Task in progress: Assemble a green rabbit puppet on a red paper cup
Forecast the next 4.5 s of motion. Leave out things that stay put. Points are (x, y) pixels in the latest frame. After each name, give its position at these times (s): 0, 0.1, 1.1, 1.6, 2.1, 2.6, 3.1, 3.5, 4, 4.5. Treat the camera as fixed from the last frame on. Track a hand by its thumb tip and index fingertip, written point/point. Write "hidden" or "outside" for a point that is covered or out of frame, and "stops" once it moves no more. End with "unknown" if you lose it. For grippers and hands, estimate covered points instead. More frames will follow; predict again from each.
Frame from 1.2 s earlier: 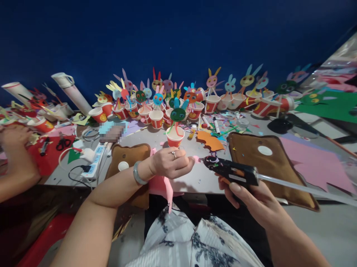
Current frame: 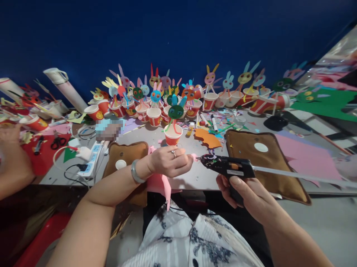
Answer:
black hot glue gun: (230, 168) (230, 168) hidden hidden (232, 168) (235, 172) (228, 170) (232, 167) (221, 146) (204, 146)
left hand: (190, 158)/(190, 160) (190, 159)/(190, 160) (188, 159)/(190, 161) (189, 159)/(189, 162) (188, 157)/(187, 162) (189, 157)/(188, 160) (189, 156)/(188, 161) (189, 156)/(188, 160) (193, 173)/(196, 173) (198, 187)/(196, 187)

